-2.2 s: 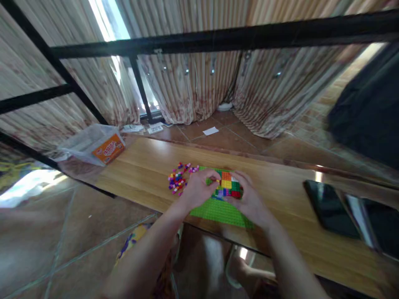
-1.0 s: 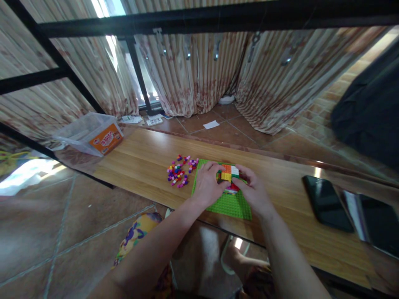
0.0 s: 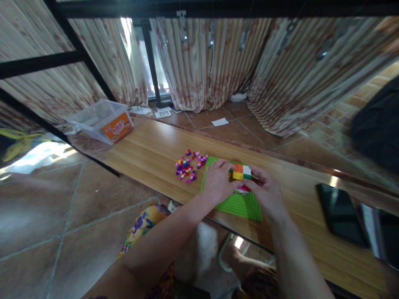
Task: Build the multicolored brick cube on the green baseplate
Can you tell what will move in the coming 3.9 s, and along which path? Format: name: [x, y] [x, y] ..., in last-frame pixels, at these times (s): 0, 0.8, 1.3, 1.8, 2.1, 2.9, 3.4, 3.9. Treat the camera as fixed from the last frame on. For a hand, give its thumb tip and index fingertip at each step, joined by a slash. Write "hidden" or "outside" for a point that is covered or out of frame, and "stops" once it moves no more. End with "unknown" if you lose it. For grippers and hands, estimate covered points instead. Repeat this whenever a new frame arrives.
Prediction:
left hand: [241, 182]/[235, 170] [204, 161]/[206, 159] [181, 175]/[184, 176] [190, 173]/[189, 175] [188, 171]/[189, 174] [185, 169]/[188, 170] [185, 170]/[188, 167] [202, 169]/[209, 158]
right hand: [242, 179]/[246, 167] [249, 175]/[249, 168] [253, 173]/[252, 169] [250, 173]/[249, 170] [249, 173]/[248, 170] [249, 173]/[247, 170] [250, 174]/[247, 170] [231, 169]/[227, 166]

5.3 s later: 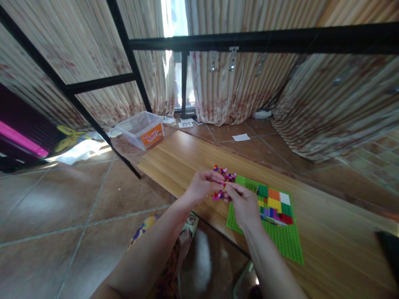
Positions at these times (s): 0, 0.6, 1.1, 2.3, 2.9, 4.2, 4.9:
small red brick: [224, 184] hidden hidden [279, 207] hidden hidden hidden
left hand: [227, 188]/[224, 181] [214, 186]/[217, 189] [214, 184]/[217, 187] [211, 187]/[214, 173] [270, 225]/[275, 212] [271, 225]/[275, 213] [200, 170]/[205, 170]
right hand: [225, 185]/[223, 184] [227, 191]/[223, 189] [231, 191]/[224, 191] [281, 209]/[276, 199] [283, 210]/[276, 196] [279, 205]/[282, 195] [299, 201]/[300, 198]

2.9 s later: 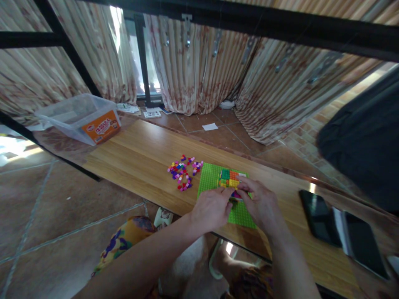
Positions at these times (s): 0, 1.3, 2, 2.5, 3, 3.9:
left hand: [231, 205]/[235, 192] [232, 205]/[235, 193] [165, 163]/[171, 162] [173, 164]/[174, 165] [180, 159]/[182, 162] [236, 188]/[235, 189]
right hand: [240, 189]/[235, 178] [238, 185]/[241, 176] [252, 179]/[253, 176] [249, 179]/[249, 176] [247, 178]/[247, 175] [247, 179]/[245, 177]

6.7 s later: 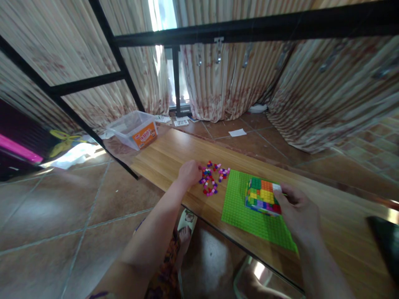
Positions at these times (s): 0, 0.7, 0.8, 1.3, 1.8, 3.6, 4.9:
left hand: [200, 170]/[202, 171] [202, 177]/[205, 178] [202, 177]/[206, 178] [205, 173]/[207, 173] [257, 196]/[259, 198] [254, 193]/[258, 188] [226, 176]/[226, 178]
right hand: [276, 189]/[275, 186] [275, 190]/[274, 186] [275, 190]/[275, 187] [275, 190]/[274, 186] [277, 188]/[275, 184] [275, 193]/[280, 184] [285, 189]/[284, 185]

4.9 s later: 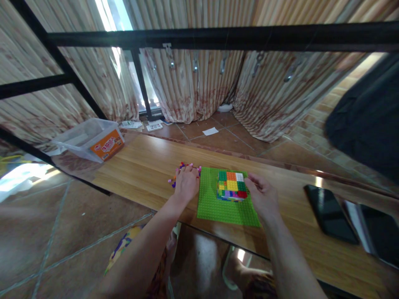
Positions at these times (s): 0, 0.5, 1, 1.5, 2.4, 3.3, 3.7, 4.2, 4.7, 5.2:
left hand: [197, 175]/[198, 178] [180, 178]/[187, 174] [191, 179]/[193, 180] [225, 186]/[228, 186] [237, 193]/[236, 194] [231, 191]/[232, 193] [187, 191]/[192, 190] [193, 187]/[196, 188] [228, 193]/[231, 194] [238, 196]/[239, 195]
right hand: [245, 178]/[246, 174] [245, 179]/[245, 175] [241, 179]/[241, 177] [243, 179]/[242, 176] [241, 184]/[240, 176] [237, 189]/[239, 177] [245, 182]/[246, 177] stops

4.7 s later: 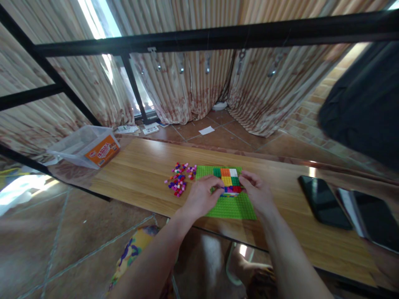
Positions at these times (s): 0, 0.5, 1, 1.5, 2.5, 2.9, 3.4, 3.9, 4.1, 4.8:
left hand: [222, 189]/[225, 190] [232, 191]/[234, 191] [231, 191]/[232, 186] [231, 192]/[232, 186] [185, 184]/[187, 184] [183, 185]/[185, 186] [191, 186]/[193, 186] [203, 193]/[206, 191] [206, 195]/[208, 195] [221, 193]/[225, 194]
right hand: [239, 176]/[239, 172] [238, 178]/[238, 173] [232, 187]/[234, 174] [233, 188]/[233, 174] [232, 182]/[232, 175] [232, 181]/[232, 174] [232, 180]/[232, 173] [231, 174]/[232, 167] [227, 173]/[227, 167] [243, 170]/[234, 175]

